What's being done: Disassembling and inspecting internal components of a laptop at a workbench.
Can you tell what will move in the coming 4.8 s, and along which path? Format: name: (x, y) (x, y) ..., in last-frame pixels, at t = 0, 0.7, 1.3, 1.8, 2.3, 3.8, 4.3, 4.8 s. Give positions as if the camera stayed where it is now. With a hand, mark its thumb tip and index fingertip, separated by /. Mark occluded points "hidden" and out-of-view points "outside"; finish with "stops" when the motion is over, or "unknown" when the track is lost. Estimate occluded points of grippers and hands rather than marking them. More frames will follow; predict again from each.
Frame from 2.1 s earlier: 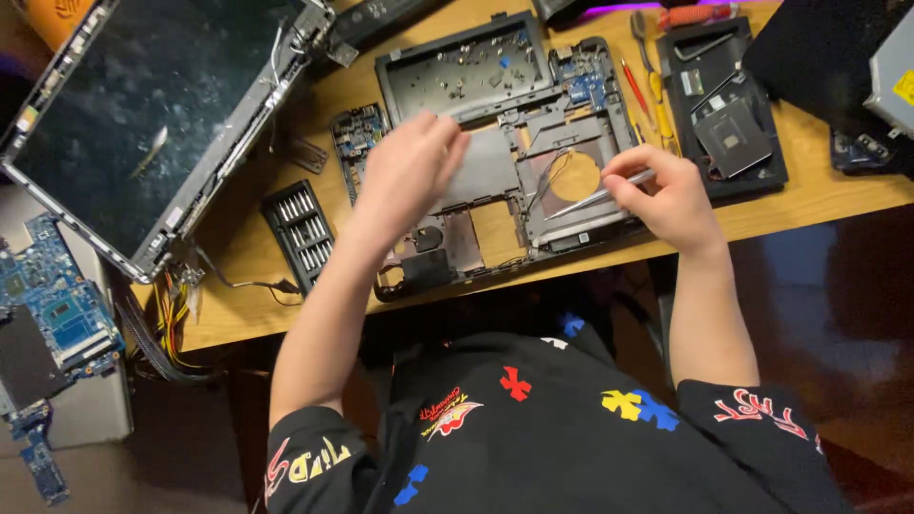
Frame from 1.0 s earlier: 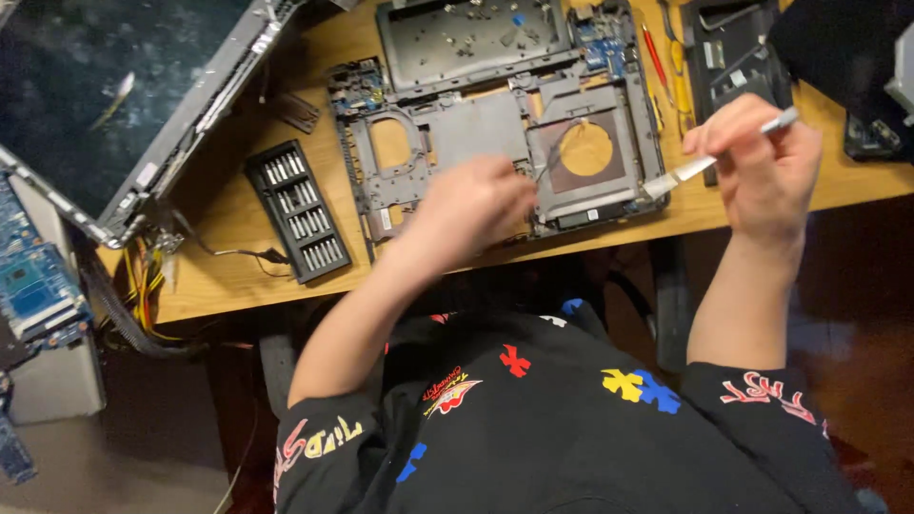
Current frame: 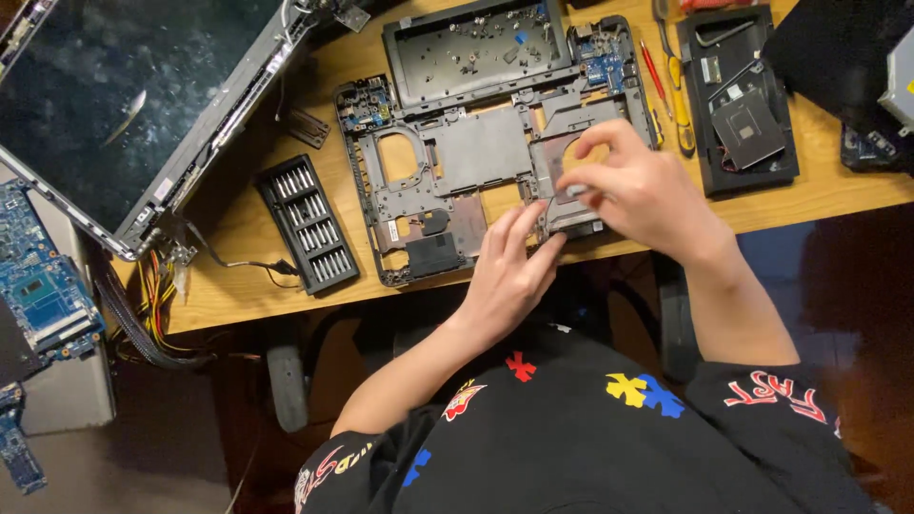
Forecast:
silver precision screwdriver: (574, 190) (613, 206) (632, 233) (637, 239) (688, 219) hidden hidden (822, 103)
black laptop speaker assembly with wire: (583, 230) (583, 239) (575, 245) (572, 245) (592, 236) hidden hidden hidden
left hand: (554, 257)/(557, 231) (553, 253)/(564, 230) (502, 264)/(499, 254) (495, 262)/(493, 250) (453, 247)/(449, 217) (549, 239)/(549, 197) (554, 250)/(554, 205) (546, 277)/(554, 228)
right hand: (580, 194)/(568, 179) (582, 224)/(576, 214) (588, 244)/(584, 236) (582, 244)/(579, 236) (637, 217)/(635, 211) unknown

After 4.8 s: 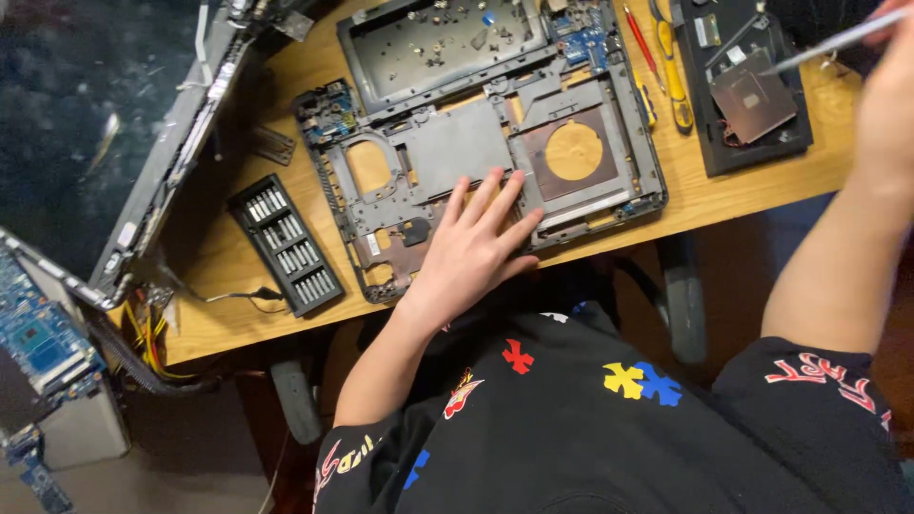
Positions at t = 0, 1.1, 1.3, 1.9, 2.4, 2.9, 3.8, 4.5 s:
silver precision screwdriver: (843, 39) (696, 5) (731, 24) (676, 48) (686, 116) (548, 231) (534, 247) (537, 244)
left hand: (532, 261)/(537, 210) (530, 255)/(543, 211) (526, 256)/(545, 210) (529, 256)/(549, 213) (537, 259)/(536, 203) (488, 256)/(488, 242) (487, 263)/(483, 256) (478, 255)/(483, 249)
right hand: (887, 32)/(845, 48) (709, 33)/(704, 25) (717, 42)/(729, 44) (671, 57)/(679, 48) (698, 125)/(682, 125) (585, 230)/(580, 221) (575, 242)/(567, 234) (573, 235)/(559, 226)

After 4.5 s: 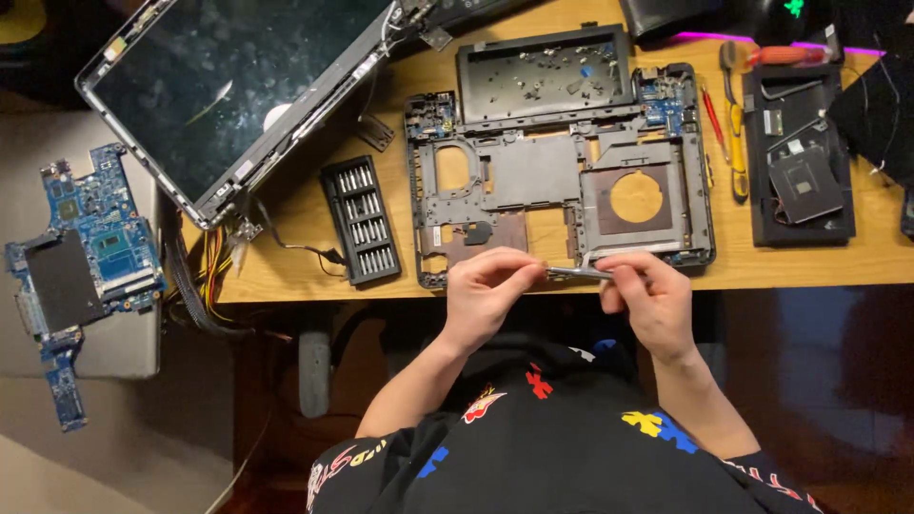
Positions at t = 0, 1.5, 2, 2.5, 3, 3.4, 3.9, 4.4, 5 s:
silver precision screwdriver: (586, 273) (694, 186) (719, 87) (703, 69) (701, 71) (677, 68) (672, 62) (680, 55) (672, 69)
left hand: (534, 270)/(539, 265) (609, 183)/(602, 155) (603, 173)/(606, 130) (596, 171)/(604, 130) stops
right hand: (617, 274)/(604, 264) (707, 198)/(718, 180) (722, 78)/(730, 79) (700, 66)/(709, 68) (697, 69)/(706, 70) (677, 42)/(686, 29) (671, 43)/(677, 13) (681, 42)/(682, 22) (673, 49)/(676, 34)

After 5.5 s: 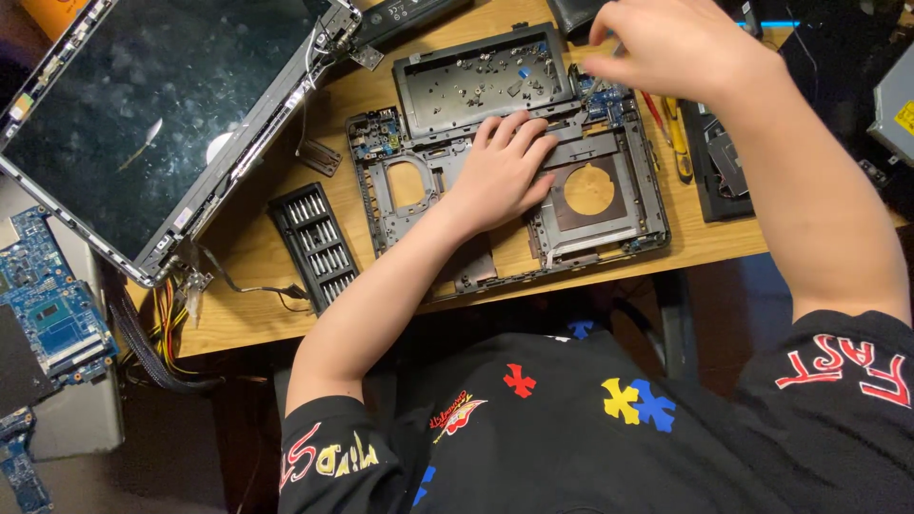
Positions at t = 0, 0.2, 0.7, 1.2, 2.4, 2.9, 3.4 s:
left hand: (550, 178)/(550, 138) (550, 178)/(550, 138) (550, 179)/(551, 137) (549, 179)/(550, 138) (543, 137)/(538, 110) (529, 113)/(531, 111) (484, 73)/(483, 69)
right hand: (597, 65)/(600, 41) (603, 64)/(593, 43) (600, 66)/(605, 37) (598, 61)/(604, 39) (610, 40)/(615, 26) (587, 45)/(591, 32) (611, 38)/(608, 39)

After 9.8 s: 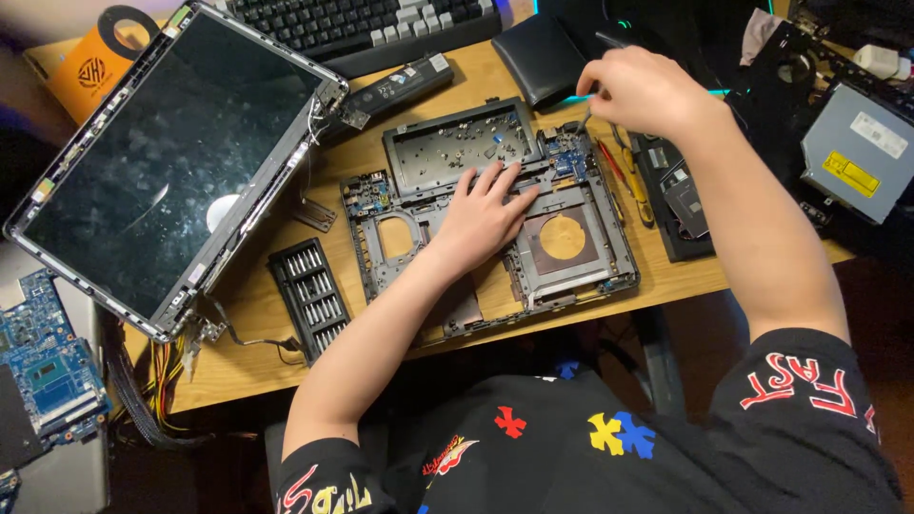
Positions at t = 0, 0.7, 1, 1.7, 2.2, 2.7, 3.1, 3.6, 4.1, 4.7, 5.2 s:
silver precision screwdriver: (593, 104) (591, 99) (594, 105) (572, 143) (591, 134) (594, 126) (593, 131) (621, 107) (607, 112) (621, 109) (642, 108)
left hand: (521, 218)/(534, 188) (518, 216)/(531, 188) (519, 215)/(531, 186) (539, 197)/(539, 172) (500, 162)/(499, 154) (423, 150)/(423, 129) (428, 147)/(427, 114) (545, 185)/(537, 182) (546, 135)/(538, 127) (550, 133)/(539, 128) (554, 128)/(543, 120)
right hand: (592, 98)/(591, 88) (587, 102)/(586, 83) (595, 99)/(596, 86) (567, 143)/(560, 122) (599, 131)/(597, 120) (601, 123)/(604, 117) (596, 129)/(599, 121) (626, 94)/(624, 94) (602, 101)/(605, 111) (619, 94)/(616, 102) (646, 81)/(634, 105)

